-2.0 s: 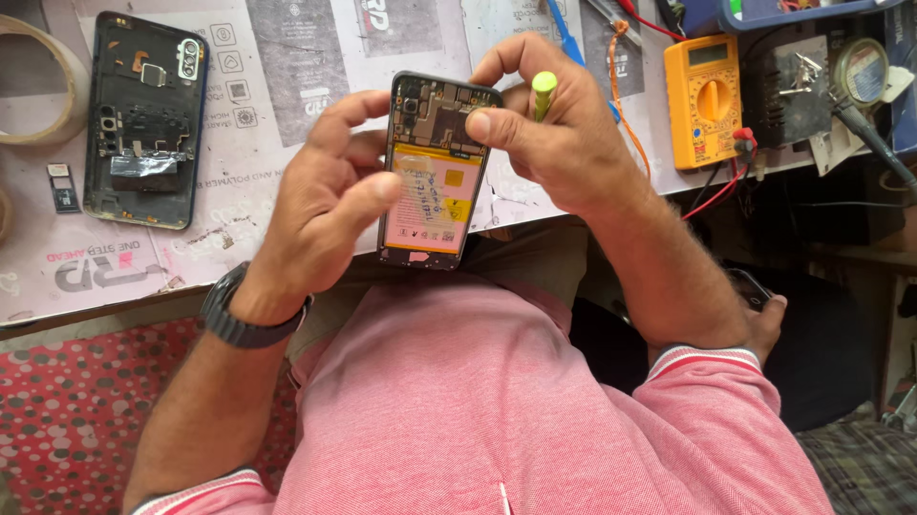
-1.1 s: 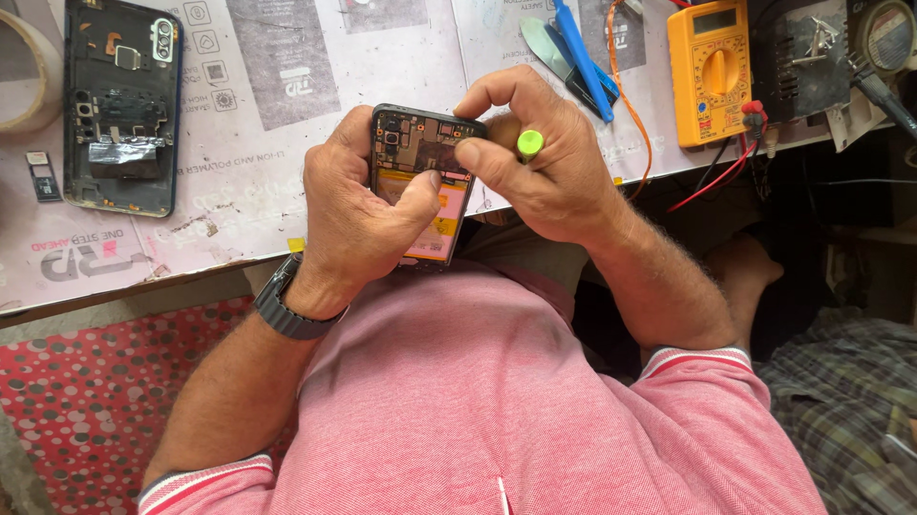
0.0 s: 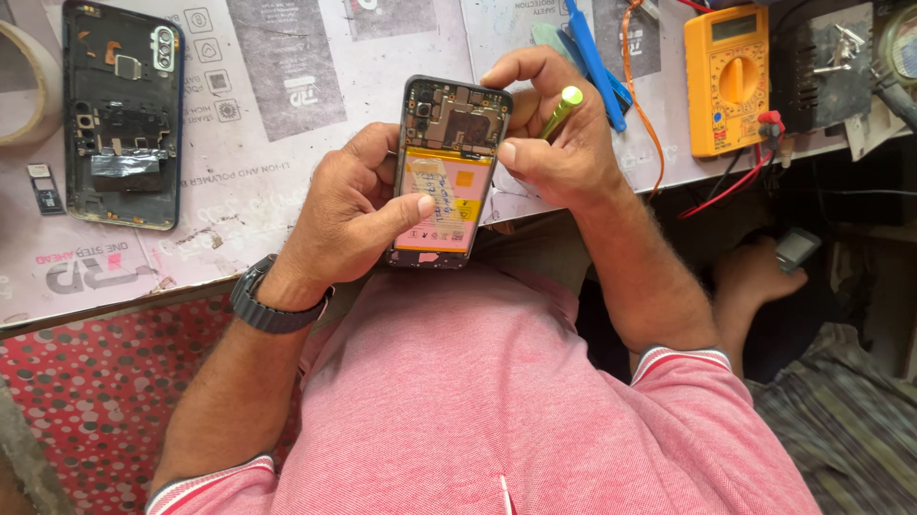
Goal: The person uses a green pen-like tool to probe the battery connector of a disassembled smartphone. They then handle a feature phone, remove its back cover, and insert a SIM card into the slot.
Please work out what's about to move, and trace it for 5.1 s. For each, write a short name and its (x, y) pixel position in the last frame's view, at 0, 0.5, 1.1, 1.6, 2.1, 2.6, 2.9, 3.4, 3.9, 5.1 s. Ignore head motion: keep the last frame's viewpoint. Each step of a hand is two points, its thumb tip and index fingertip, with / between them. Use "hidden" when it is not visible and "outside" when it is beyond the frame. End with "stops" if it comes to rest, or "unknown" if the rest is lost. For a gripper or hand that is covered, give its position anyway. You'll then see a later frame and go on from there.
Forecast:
opened smartphone with exposed battery: (446, 173) (451, 180) (446, 181) (438, 176) (437, 173) (436, 169) (433, 172) (435, 173) (426, 116) (445, 90)
green precision screwdriver: (560, 114) (562, 113) (556, 111) (551, 107) (541, 109) (546, 88) (543, 94) (544, 97) (560, 85) (501, 111)
left hand: (429, 199)/(434, 142) (433, 206)/(436, 156) (427, 208)/(433, 153) (424, 197)/(426, 140) (423, 193)/(426, 121) (417, 199)/(422, 143) (414, 198)/(422, 140) (417, 199)/(422, 139) (416, 133)/(407, 96) (399, 169)/(405, 129)
right hand: (503, 148)/(495, 80) (510, 159)/(500, 87) (496, 156)/(496, 93) (497, 140)/(494, 120) (496, 134)/(492, 111) (510, 110)/(485, 84) (497, 132)/(481, 81) (493, 141)/(479, 81) (602, 34)/(554, 52) (487, 135)/(539, 77)

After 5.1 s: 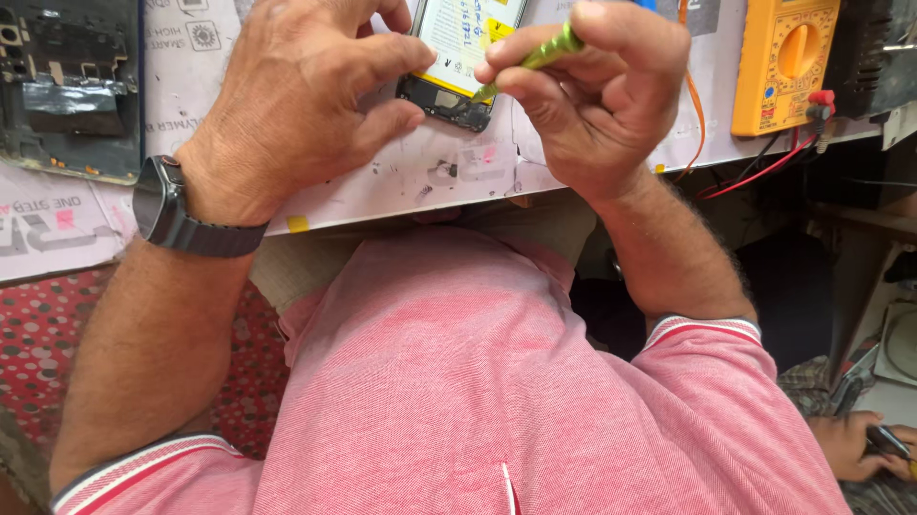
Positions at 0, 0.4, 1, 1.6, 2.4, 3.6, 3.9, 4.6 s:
opened smartphone with exposed battery: (467, 29) (459, 55) (455, 55) (451, 59) stops
green precision screwdriver: (536, 59) (539, 72) (533, 87) (532, 96) (481, 135) (466, 135) stops
left hand: (407, 121)/(418, 73) (417, 159)/(403, 120) (395, 149)/(409, 112) (396, 154)/(403, 115) (393, 154)/(400, 119) (393, 157)/(402, 121) (393, 158)/(399, 121) (403, 155)/(409, 119)
right hand: (515, 88)/(589, 18) (522, 99)/(601, 34) (518, 110)/(597, 47) (517, 123)/(591, 44) (467, 164)/(503, 125) (479, 158)/(481, 119) (474, 164)/(476, 134) (472, 164)/(479, 134)

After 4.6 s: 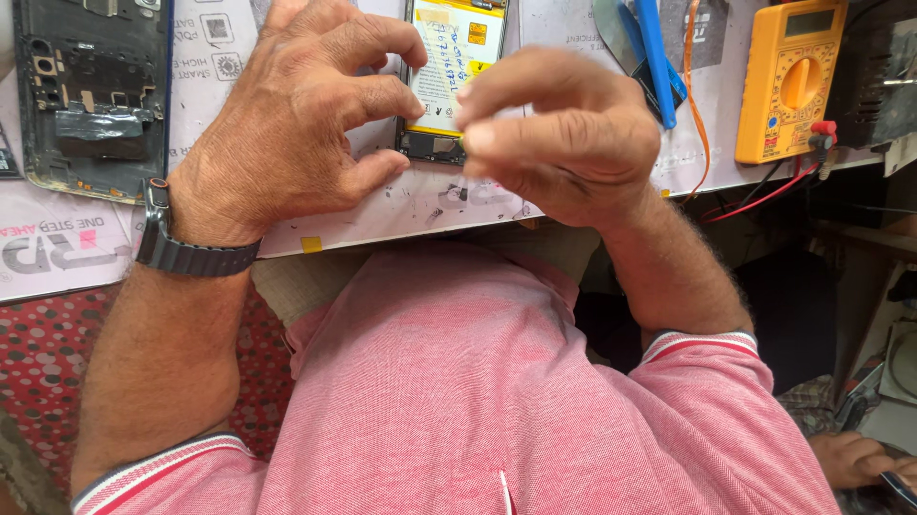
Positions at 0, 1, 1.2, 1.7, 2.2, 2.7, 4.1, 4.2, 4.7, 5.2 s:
opened smartphone with exposed battery: (451, 67) (442, 42) (446, 53) (459, 60) (457, 67) (452, 62) (544, 199) stops
green precision screwdriver: (466, 143) hidden hidden (480, 136) (485, 139) (487, 127) (555, 75) (562, 76) (739, 76) (644, 50)
left hand: (403, 161)/(409, 125) (398, 167)/(408, 128) (400, 169)/(410, 131) (400, 164)/(412, 124) (404, 160)/(412, 123) (400, 152)/(402, 119) (125, 135)/(145, 119) (106, 128)/(107, 107) (236, 268)/outside (215, 262)/outside
right hand: (474, 173)/(482, 144) (492, 155)/(488, 129) (493, 159)/(492, 128) (488, 157)/(494, 120) (492, 160)/(498, 121) (491, 148)/(501, 104) (572, 72)/(641, 7) (554, 79)/(623, 14) (672, 70)/(739, 77) (588, 20)/(670, 50)

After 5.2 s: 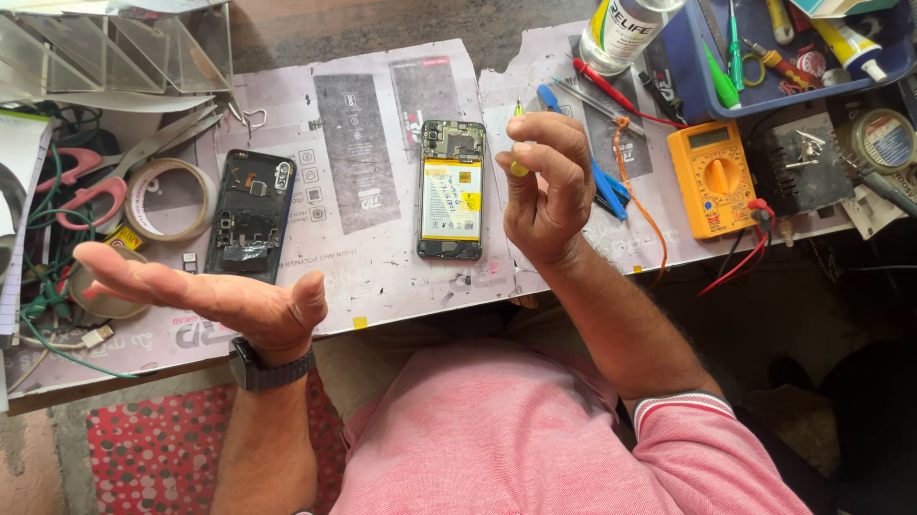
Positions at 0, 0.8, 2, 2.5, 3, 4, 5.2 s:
green precision screwdriver: (517, 154) (524, 185) (517, 149) (497, 146) (518, 157) (599, 186) hidden
left hand: (317, 279)/(133, 274) (340, 283)/(160, 262) (377, 39)/outside (417, 119)/(229, 35) (371, 90)/(209, 40) (342, 63)/(326, 86) (407, 120)/(398, 106)
right hand: (498, 150)/(521, 150) (506, 180)/(519, 167) (485, 149)/(503, 126) (471, 148)/(490, 122) (489, 160)/(505, 135) (625, 165)/(580, 180) unknown

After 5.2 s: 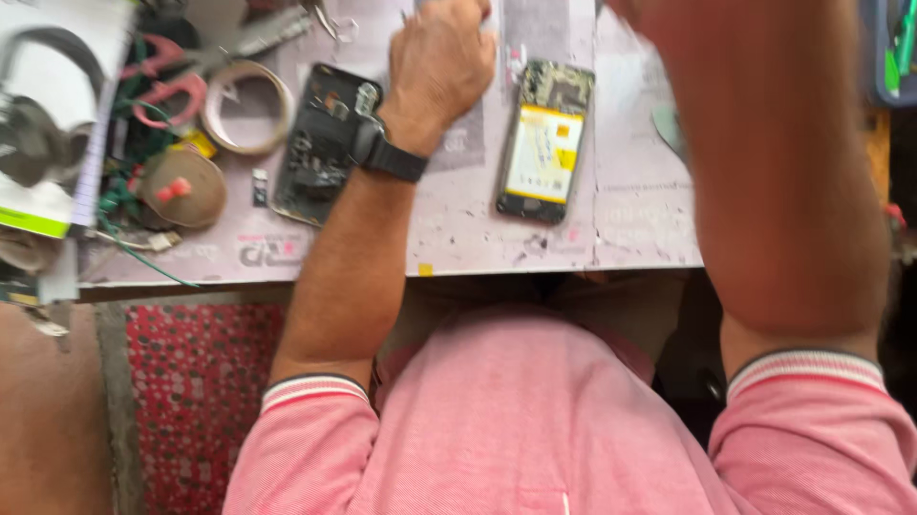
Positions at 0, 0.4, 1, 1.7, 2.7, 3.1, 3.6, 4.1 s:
opened smartphone with exposed battery: (546, 142) (546, 142) (497, 162) (452, 164) hidden hidden hidden hidden
green precision screwdriver: hidden (579, 52) (519, 152) (501, 149) (528, 166) (567, 224) (704, 148) (733, 109)
blue toothbrush: (740, 104) (740, 104) (740, 104) (740, 104) (740, 104) (740, 104) (716, 126) (734, 120)
left hand: (487, 32)/(479, 15) (476, 31)/(464, 5) (371, 200)/(311, 162) (358, 199)/(310, 166) (382, 206)/(316, 156) (339, 215)/(297, 173) (512, 212)/(493, 161) (585, 87)/(563, 77)

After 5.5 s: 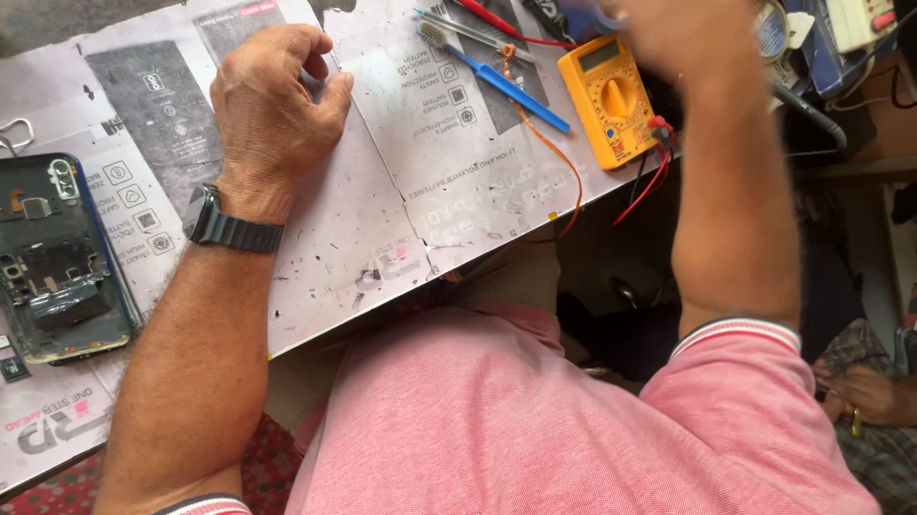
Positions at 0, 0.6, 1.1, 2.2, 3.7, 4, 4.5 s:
green precision screwdriver: hidden (525, 45) hidden (533, 72) (493, 98) stops
blue toothbrush: (497, 80) (477, 77) hidden (500, 61) (499, 115) (499, 115) (474, 110)
left hand: (340, 75)/(328, 51) (340, 75)/(326, 47) (336, 79)/(320, 55) (343, 80)/(326, 57) (365, 74)/(348, 54) (369, 71)/(354, 51) (374, 95)/(375, 84)
right hand: (572, 37)/(586, 12) (517, 76)/(521, 54) (623, 12)/outside (524, 101)/(533, 69) unknown

